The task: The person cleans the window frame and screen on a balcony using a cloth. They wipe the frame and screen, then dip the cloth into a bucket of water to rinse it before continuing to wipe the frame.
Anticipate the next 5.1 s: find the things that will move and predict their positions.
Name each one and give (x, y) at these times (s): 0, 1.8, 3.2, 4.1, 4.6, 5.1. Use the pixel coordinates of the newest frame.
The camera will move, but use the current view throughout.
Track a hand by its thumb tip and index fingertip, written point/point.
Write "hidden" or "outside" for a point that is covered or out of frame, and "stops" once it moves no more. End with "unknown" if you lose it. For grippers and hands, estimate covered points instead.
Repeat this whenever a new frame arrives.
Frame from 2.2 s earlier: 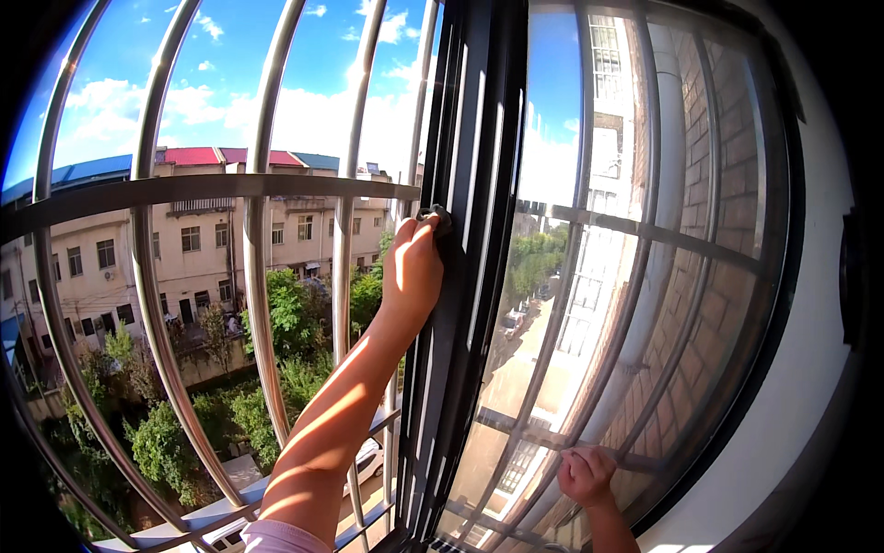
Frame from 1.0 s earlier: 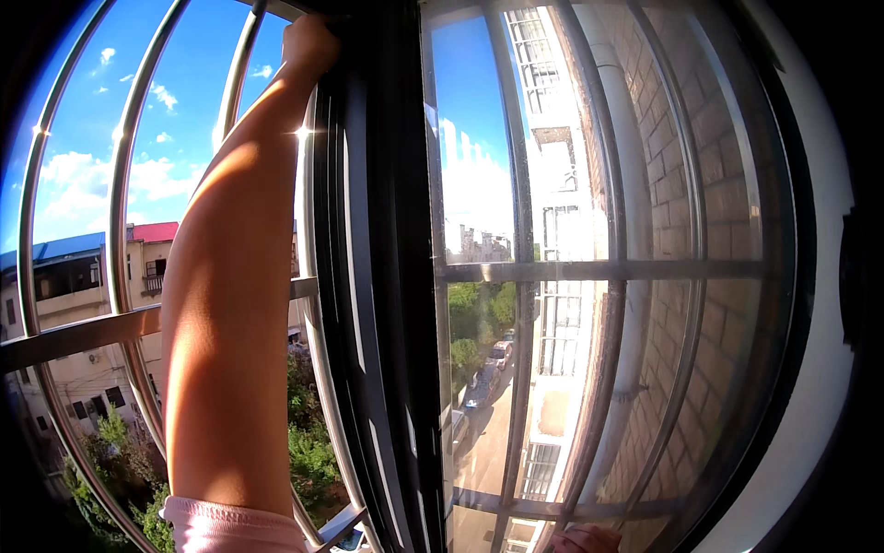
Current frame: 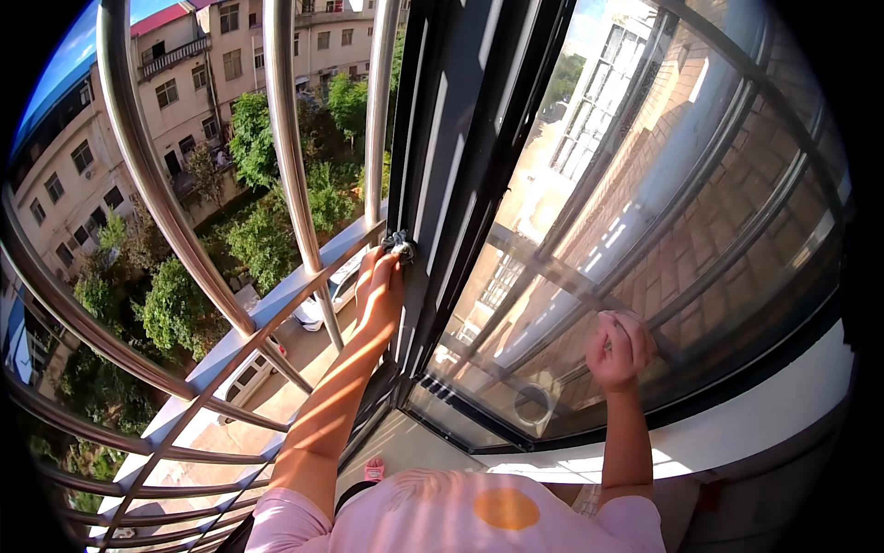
small gray cleaning cloth: (399, 247) (391, 343) (413, 361) (403, 380) (423, 372) (387, 293)
left hand: (398, 262)/(396, 250) (389, 345)/(389, 342) (396, 343)/(395, 333) (385, 390)/(389, 361) (402, 397)/(393, 378) (397, 310)/(378, 269)
right hand: (610, 321)/(607, 316) (617, 317)/(612, 313) (431, 363)/(437, 346) (443, 389)/(423, 382) (444, 370)/(438, 352) (401, 332)/(397, 301)

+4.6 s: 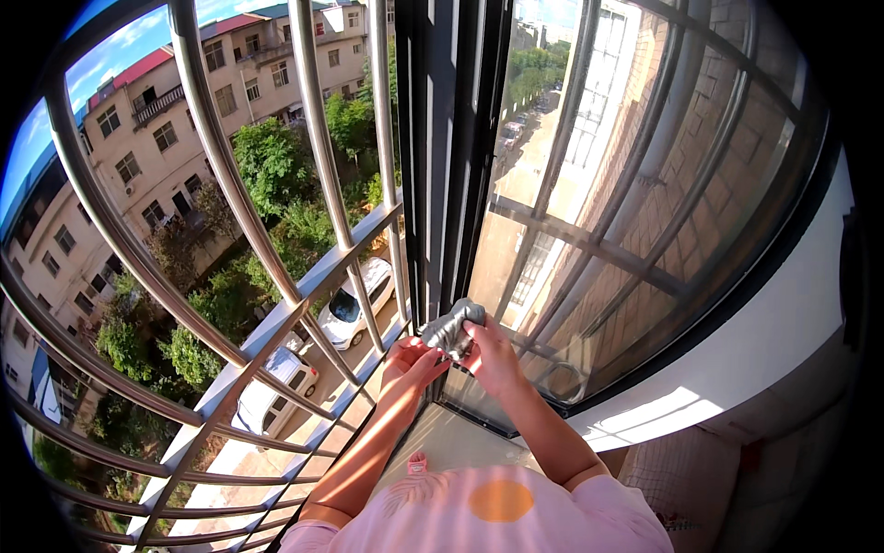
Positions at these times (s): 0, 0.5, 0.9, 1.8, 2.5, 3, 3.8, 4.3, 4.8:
small gray cleaning cloth: (450, 329) (410, 252) (415, 118) (429, 4) hidden hidden hidden hidden outside
left hand: (434, 352)/(424, 339) (419, 266)/(400, 236) (417, 130)/(404, 123) (432, 11)/(427, 3) unknown
right hand: (468, 325)/(462, 311) (425, 282)/(419, 255) (548, 267)/(538, 257) (649, 262)/(643, 255) (637, 267)/(635, 264) (645, 271)/(642, 262) (642, 277)/(639, 268) (643, 275)/(642, 269) (637, 264)/(633, 257)

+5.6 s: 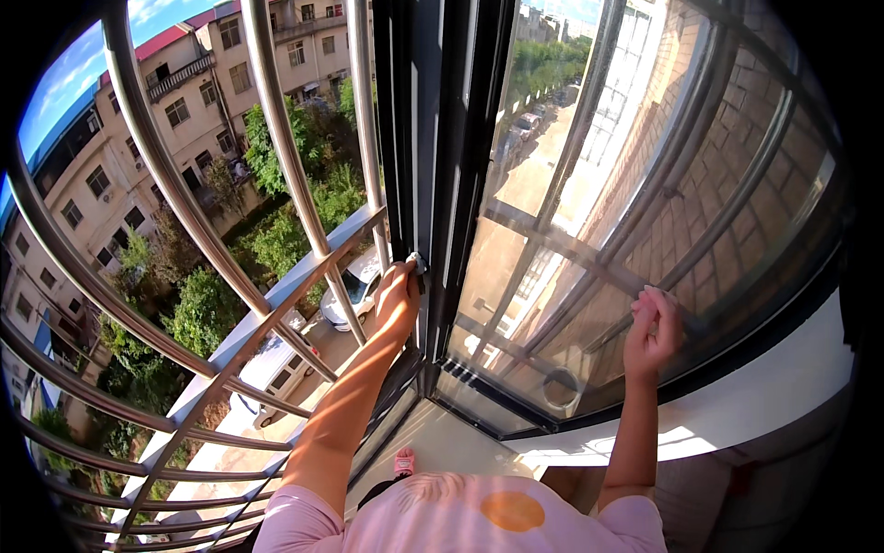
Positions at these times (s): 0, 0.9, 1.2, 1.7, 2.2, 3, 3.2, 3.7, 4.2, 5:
small gray cleaning cloth: (416, 264) (422, 320) (421, 342) (424, 348) (413, 337) (411, 334) (413, 321) (412, 338) (407, 332) (408, 344)
left hand: (412, 274)/(414, 264) (419, 322)/(418, 318) (420, 343)/(420, 338) (421, 349)/(420, 345) (415, 338)/(411, 330) (411, 336)/(408, 326) (412, 325)/(408, 319) (413, 336)/(411, 331) (406, 333)/(402, 328) (409, 343)/(406, 338)
right hand: (652, 299)/(650, 288) (674, 306)/(671, 290) (679, 305)/(679, 287) (683, 306)/(682, 290) (679, 310)/(678, 295) (678, 312)/(677, 297) (679, 312)/(680, 297) stops

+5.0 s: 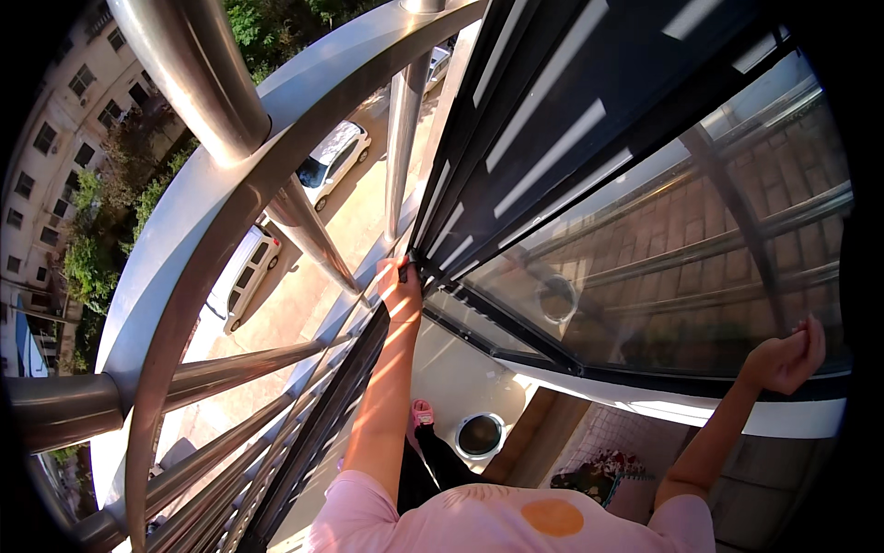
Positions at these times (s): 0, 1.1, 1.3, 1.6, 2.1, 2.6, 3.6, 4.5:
small gray cleaning cloth: (406, 267) (415, 271) (411, 277) (435, 327) (450, 381) hidden (462, 259) (434, 365)
left hand: (407, 265)/(403, 259) (411, 267)/(410, 261) (408, 277)/(407, 271) (429, 341)/(431, 317) (439, 372)/(432, 375) (385, 393)/(385, 375) (362, 477)/(361, 463) (374, 511)/(374, 501)
right hand: (808, 333)/(812, 316) (806, 334)/(811, 320) (802, 330)/(808, 313) (793, 320)/(797, 310) (447, 406)/(464, 362) unknown

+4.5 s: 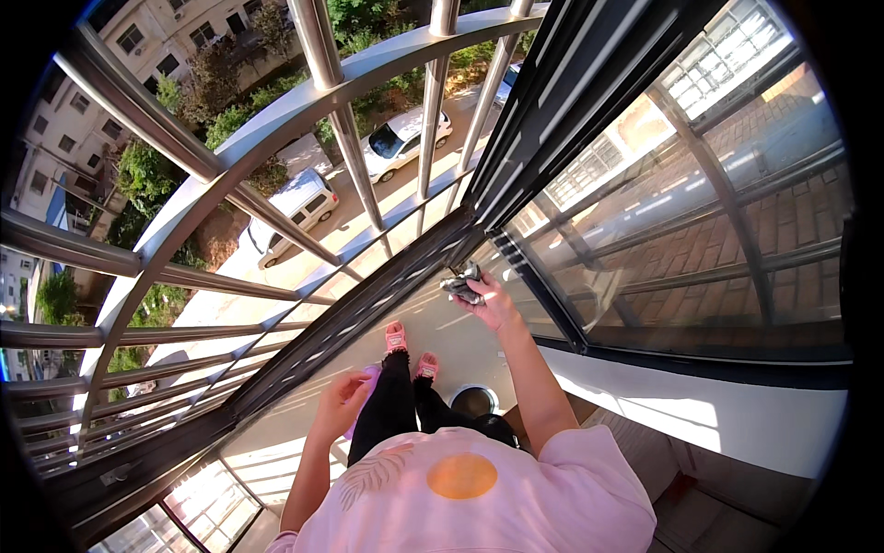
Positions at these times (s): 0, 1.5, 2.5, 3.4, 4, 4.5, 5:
small gray cleaning cloth: (464, 283) (52, 323) (39, 322) (96, 292) (63, 357) hidden hidden
left hand: (367, 388)/(370, 380) (303, 468)/(296, 462) (331, 550)/(326, 546) unknown
right hand: (471, 281)/(467, 271) (63, 309)/(37, 311) (46, 306)/(22, 307) (109, 286)/(82, 283) (59, 340)/(53, 306) unknown

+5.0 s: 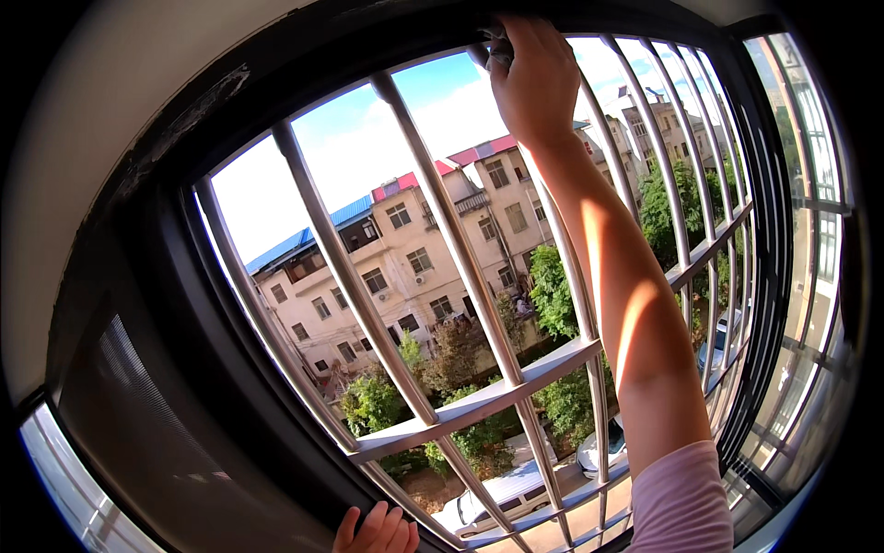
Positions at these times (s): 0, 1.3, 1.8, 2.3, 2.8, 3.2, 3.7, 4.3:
small gray cleaning cloth: (497, 44) (211, 173) (197, 163) (322, 112) (598, 32) (556, 42) (521, 46) (594, 27)
left hand: (411, 524)/(404, 526) (414, 527)/(403, 528) (416, 523)/(403, 523) (414, 527)/(406, 526) (492, 518)/(489, 523) (501, 417)/(462, 390) (511, 301)/(483, 288) (481, 289)/(481, 303)
right hand: (501, 49)/(500, 18) (234, 179)/(206, 149) (235, 183)/(203, 166) (342, 106)/(308, 94) (605, 45)/(586, 9) (569, 57)/(545, 13) (540, 56)/(508, 17) (614, 43)/(593, 13)

